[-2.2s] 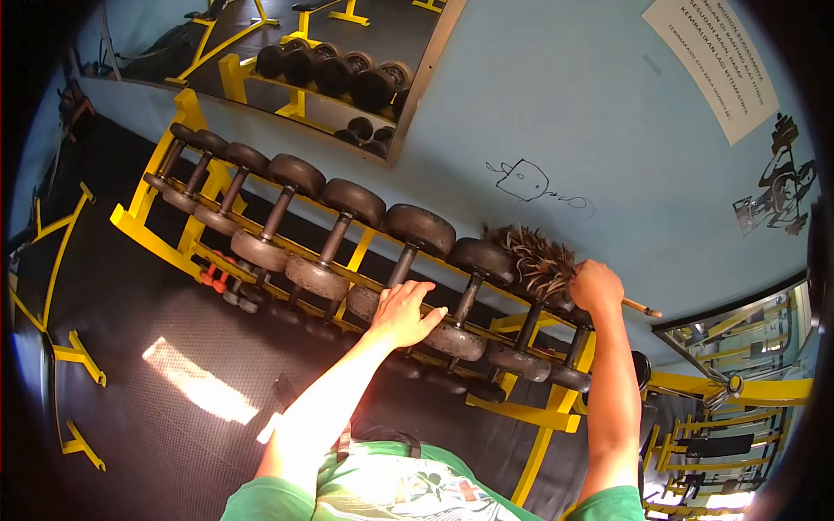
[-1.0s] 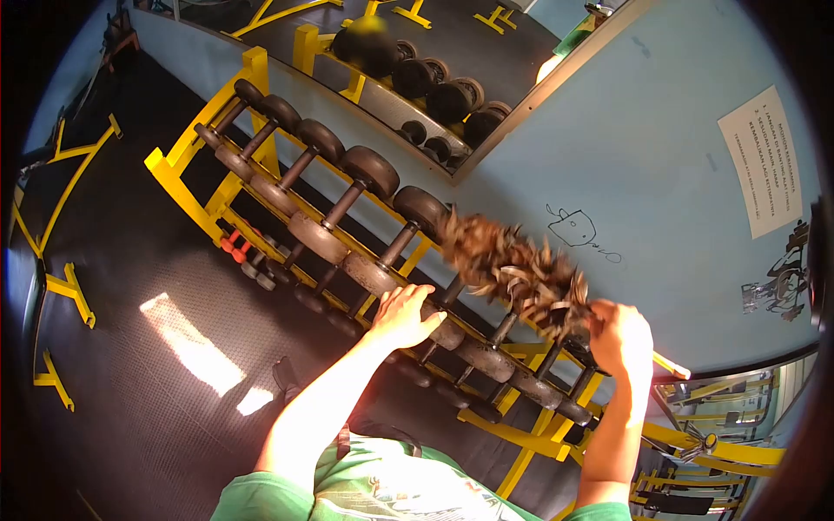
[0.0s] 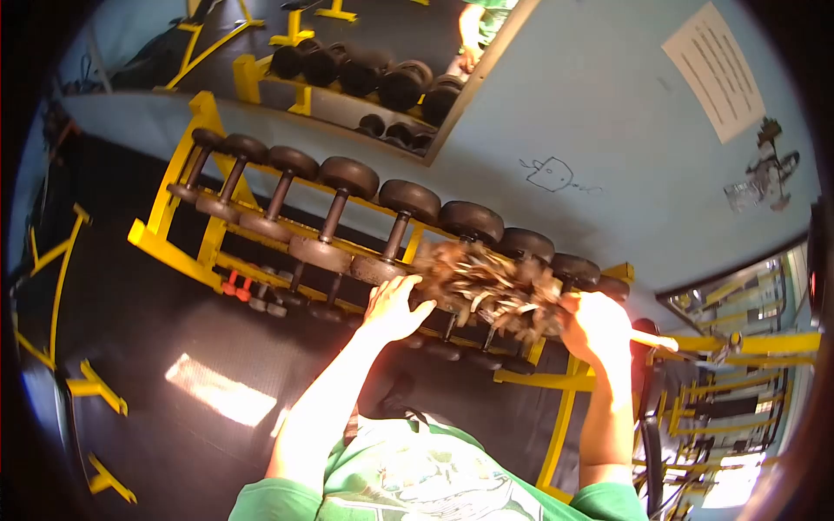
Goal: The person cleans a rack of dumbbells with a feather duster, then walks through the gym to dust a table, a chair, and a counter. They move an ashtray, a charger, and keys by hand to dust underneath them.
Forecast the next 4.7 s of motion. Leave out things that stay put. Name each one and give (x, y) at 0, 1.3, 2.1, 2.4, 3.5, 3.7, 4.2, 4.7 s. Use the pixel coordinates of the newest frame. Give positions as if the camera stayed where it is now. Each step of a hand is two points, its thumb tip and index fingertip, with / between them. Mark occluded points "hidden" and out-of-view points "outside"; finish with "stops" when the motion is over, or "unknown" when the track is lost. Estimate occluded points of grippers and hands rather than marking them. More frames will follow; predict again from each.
brown feather duster: (511, 294) (452, 331) (400, 226) (428, 241) (313, 137) (321, 154) (332, 217) (276, 189)
left hand: (432, 306)/(415, 279) (349, 277)/(334, 259) (321, 234)/(316, 220) (283, 231)/(284, 218) (271, 204)/(273, 193) (250, 201)/(253, 193) (241, 203)/(245, 194) (236, 201)/(240, 195)
right hand: (565, 317)/(566, 309) (480, 349)/(485, 347) (432, 247)/(437, 250) (469, 288)/(478, 287) (346, 145)/(357, 146) (350, 167)/(367, 169) (368, 231)/(382, 229) (292, 214)/(300, 216)

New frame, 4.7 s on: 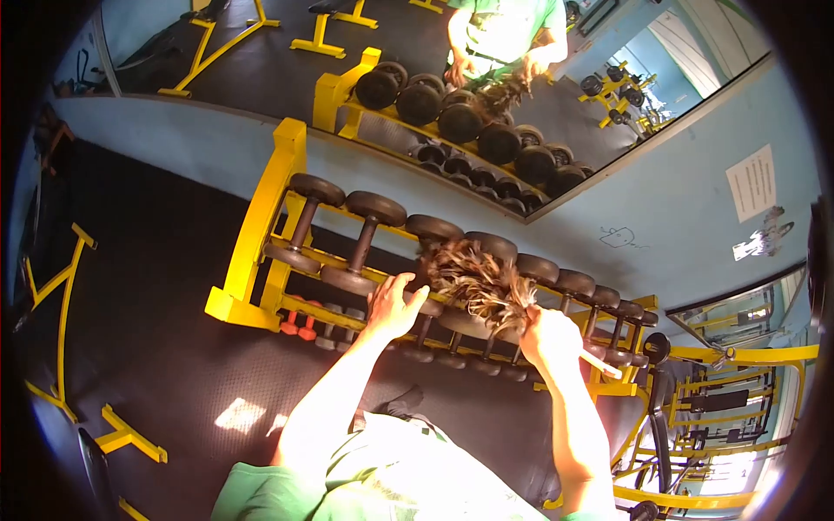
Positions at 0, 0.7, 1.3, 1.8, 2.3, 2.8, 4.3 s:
brown feather duster: (495, 294) (472, 277) (437, 210) (347, 171) (338, 264) (357, 223) (371, 370)
left hand: (425, 293)/(410, 278) (405, 291)/(387, 275) (384, 284)/(367, 264) (339, 275)/(319, 261) (280, 277)/(262, 278) (293, 265)/(276, 259) (333, 360)/(334, 371)
right hand: (534, 326)/(535, 326) (521, 312)/(518, 299) (487, 226)/(484, 222) (395, 174)/(395, 170) (410, 273)/(398, 258) (410, 251)/(410, 247) (410, 397)/(401, 386)

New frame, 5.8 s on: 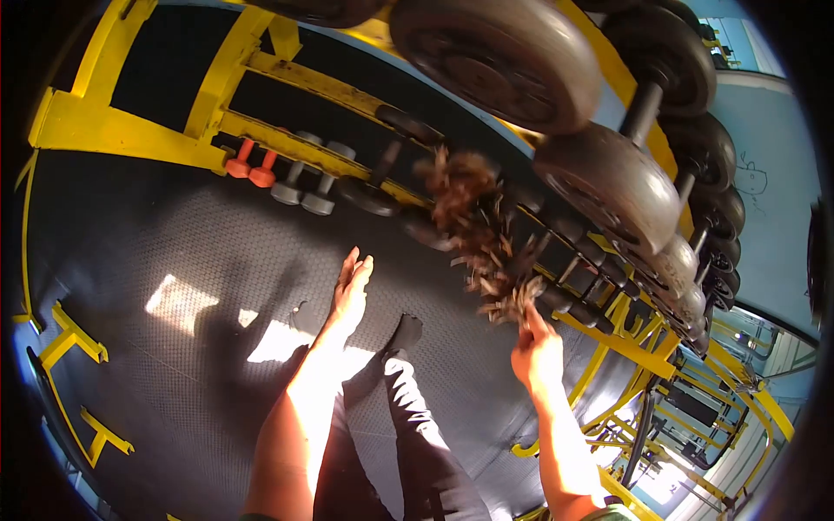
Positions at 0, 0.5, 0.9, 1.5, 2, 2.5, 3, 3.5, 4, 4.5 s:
brown feather duster: (495, 260) (501, 318) (459, 310) (519, 341) (546, 351) (580, 356) (603, 361) (616, 367) (639, 385) (634, 363)
left hand: (369, 262)/(357, 253) (424, 260)/(412, 255) (433, 272)/(424, 265) (453, 322)/(438, 311) (484, 342)/(467, 331) (541, 344)/(521, 330) (570, 349)/(553, 334) (589, 344)/(570, 336) (597, 342)/(581, 335) (596, 337)/(579, 330)
right hand: (525, 333)/(528, 305) (528, 372)/(526, 354) (488, 348)/(484, 330) (534, 386)/(532, 369) (550, 383)/(549, 375) (591, 379)/(587, 369) (611, 380)/(607, 374) (623, 387)/(619, 382) (637, 418)/(640, 406) (634, 388)/(634, 376)

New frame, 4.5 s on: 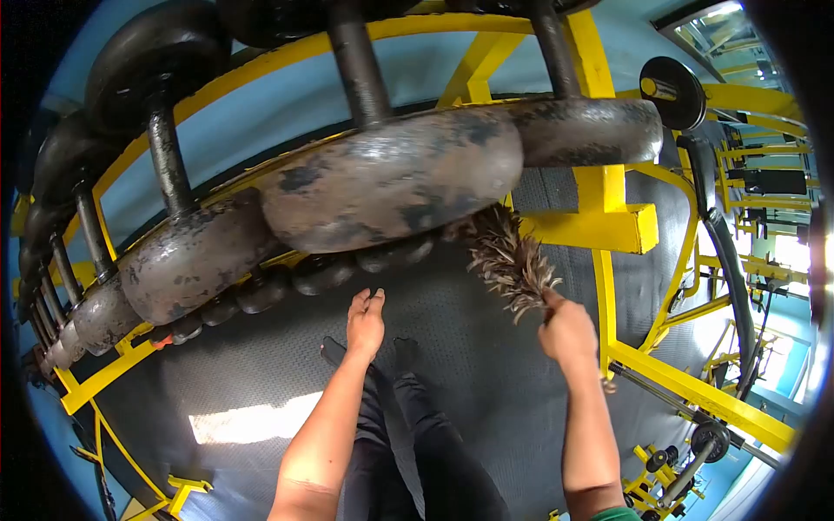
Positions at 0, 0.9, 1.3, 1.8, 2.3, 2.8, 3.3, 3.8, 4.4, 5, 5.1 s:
brown feather duster: (519, 271) (440, 239) (400, 224) (411, 241) (343, 269) (294, 305) (249, 262) (222, 258) (203, 304) (216, 304) (223, 308)
left hand: (377, 292)/(368, 292) (319, 294)/(316, 288) (302, 314)/(308, 307) (300, 321)/(308, 317) (283, 331)/(295, 323) (249, 351)/(262, 343) (221, 368)/(235, 360) (215, 381)/(230, 371) (185, 372)/(201, 363) (173, 371)/(185, 358) (173, 368)/(186, 356)
right hand: (549, 322)/(544, 293) (453, 192)/(461, 170) (423, 224)/(425, 204) (472, 282)/(463, 261) (397, 301)/(393, 285) (333, 323)/(331, 308) (271, 288)/(277, 260) (250, 285)/(254, 260) (234, 348)/(228, 325) (238, 357)/(243, 338) (245, 361)/(251, 343)

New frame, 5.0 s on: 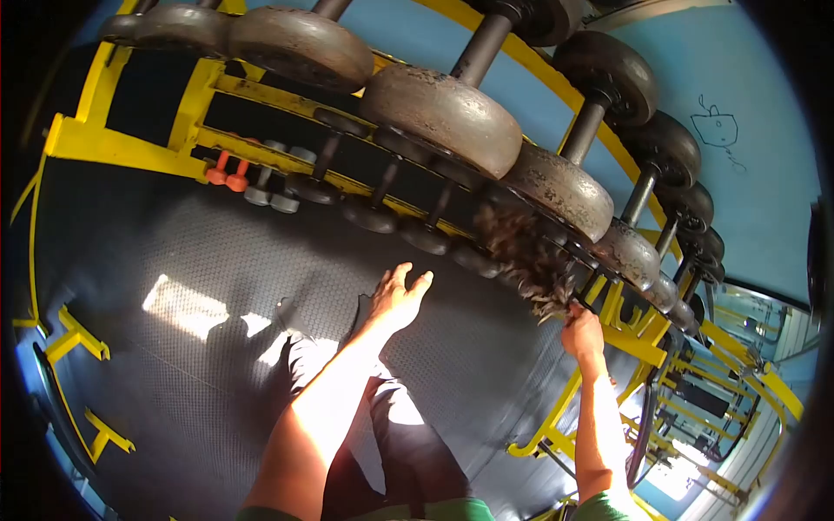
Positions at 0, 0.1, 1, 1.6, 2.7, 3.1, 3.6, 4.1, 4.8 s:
brown feather duster: (537, 267) (534, 272) (478, 267) (451, 226) (376, 204) (351, 195) (277, 200) (235, 325) hidden
left hand: (429, 276)/(405, 262) (428, 272)/(406, 261) (378, 258)/(362, 253) unknown
right hand: (571, 321)/(568, 310) (565, 324)/(562, 314) (517, 312)/(514, 302) (493, 291)/(490, 270) (421, 248)/(418, 228) (386, 248)/(390, 235) (309, 259)/(313, 238) (281, 407)/(281, 397) (60, 271)/(70, 255)

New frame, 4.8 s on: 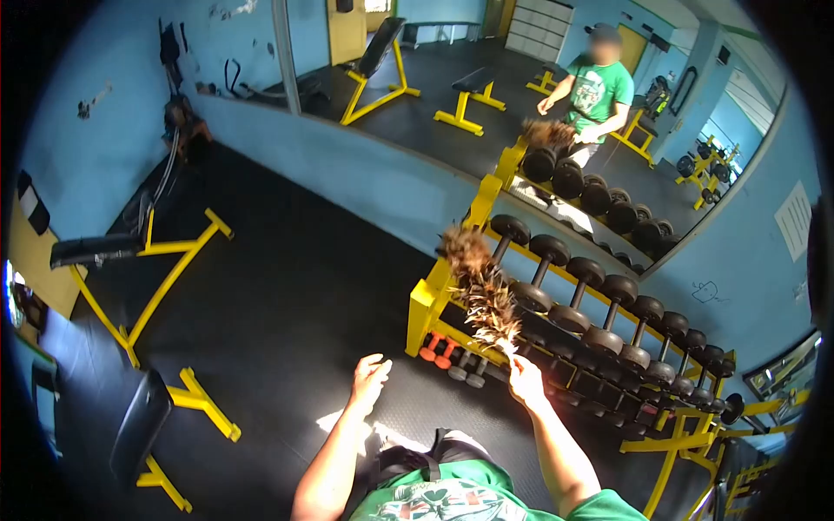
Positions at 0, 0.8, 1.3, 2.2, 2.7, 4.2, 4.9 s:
brown feather duster: (489, 306) (466, 240) (439, 236) (438, 191) (424, 242) (388, 286) (422, 246)
left hand: (391, 363)/(381, 357) (431, 306)/(430, 290) (415, 266)/(415, 268) (396, 242)/(407, 259) (393, 273)/(404, 290) (380, 314)/(392, 328) (396, 302)/(403, 311)
right hand: (513, 366)/(511, 363) (485, 280)/(485, 281) (473, 229)/(478, 237) (449, 193)/(455, 195) (437, 238)/(442, 239) (400, 260)/(407, 262) (430, 247)/(435, 247)

